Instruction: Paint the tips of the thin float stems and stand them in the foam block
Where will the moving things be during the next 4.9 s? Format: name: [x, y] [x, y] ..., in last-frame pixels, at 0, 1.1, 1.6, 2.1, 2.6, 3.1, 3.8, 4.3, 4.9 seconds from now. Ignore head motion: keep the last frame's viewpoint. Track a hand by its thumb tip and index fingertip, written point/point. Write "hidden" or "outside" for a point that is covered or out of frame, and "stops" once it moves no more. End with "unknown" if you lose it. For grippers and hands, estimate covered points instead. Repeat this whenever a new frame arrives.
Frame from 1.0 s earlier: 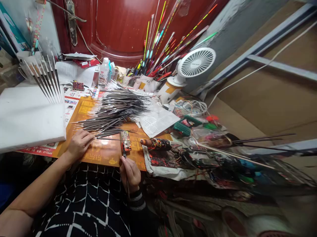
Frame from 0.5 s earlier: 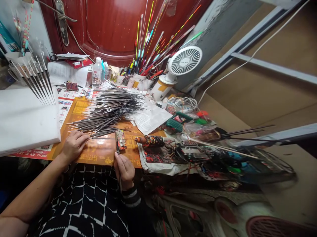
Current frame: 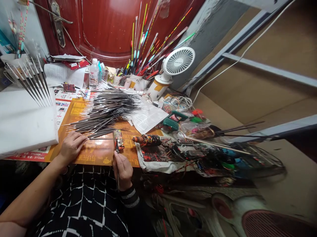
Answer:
thin dark paintbrush: [118, 171] hidden hidden [119, 167] [121, 175] [121, 175] [129, 174] [125, 153] [128, 158]
thin dark float stem: [95, 137] [13, 96] [16, 95] [19, 89] stops
left hand: [86, 139]/[88, 138] outside [6, 73]/[7, 79] outside/[4, 69] [81, 105]/[83, 108] [105, 114]/[104, 114] [78, 137]/[83, 137] [81, 138]/[84, 136] [85, 139]/[88, 138]

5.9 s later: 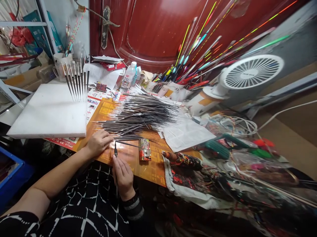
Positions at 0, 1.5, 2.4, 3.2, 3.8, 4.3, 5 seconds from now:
thin dark paintbrush: [117, 171] [143, 181] [143, 180] [144, 179] [143, 179] [145, 181] [146, 184]
thin dark float stem: [121, 142] [122, 139] [123, 138] [63, 85] [84, 81] [87, 79] [87, 79]
left hand: [113, 140]/[113, 141] [112, 138]/[114, 138] [112, 138]/[114, 137] [78, 67]/[81, 69] [88, 61]/[84, 67] [88, 72]/[87, 78] [136, 112]/[135, 113]
right hand: [115, 165]/[114, 157] [138, 168]/[142, 163] [139, 167]/[144, 161] [138, 171]/[142, 169] [139, 170]/[142, 168] [139, 170]/[142, 167] [142, 170]/[143, 165]

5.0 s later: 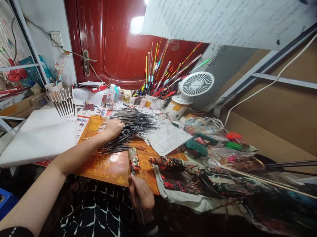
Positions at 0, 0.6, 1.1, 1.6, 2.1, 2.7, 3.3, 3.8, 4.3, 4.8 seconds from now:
thin dark paintbrush: [138, 196] [138, 196] [149, 197] [152, 196] [152, 189] [141, 172] [144, 168] [143, 170] [139, 182] [110, 188]
thin dark float stem: hidden hidden [122, 121] [135, 138] [122, 153] [124, 150] [111, 150] [109, 152] [110, 153] [111, 155]
left hand: [121, 126]/[121, 127] [125, 129]/[124, 131] [120, 123]/[123, 123] [134, 139]/[137, 137] [121, 157]/[120, 158] [127, 158]/[127, 156] [102, 153]/[104, 151] [99, 152]/[102, 151] [102, 153]/[104, 153] [103, 155]/[104, 155]
right hand: [133, 183]/[131, 176] [132, 182]/[132, 176] [141, 186]/[137, 181] [144, 187]/[140, 181] [147, 183]/[146, 173] [137, 169]/[144, 157] [139, 168]/[149, 157] [138, 169]/[148, 159] [135, 176]/[138, 167] [108, 181]/[106, 173]

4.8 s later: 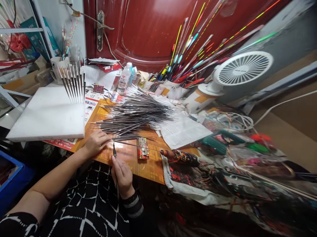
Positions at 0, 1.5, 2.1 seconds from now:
thin dark paintbrush: [116, 171] [142, 184] [140, 179]
right hand: [114, 165]/[114, 158] [136, 170]/[138, 164] [137, 166]/[140, 160]

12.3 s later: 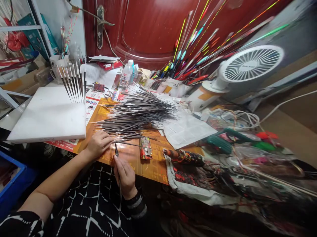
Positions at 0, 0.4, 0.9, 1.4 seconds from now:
thin dark paintbrush: [119, 171] [119, 171] [146, 183] [145, 181]
right hand: [116, 165]/[115, 157] [116, 164]/[115, 157] [141, 170]/[143, 165] [141, 167]/[144, 161]

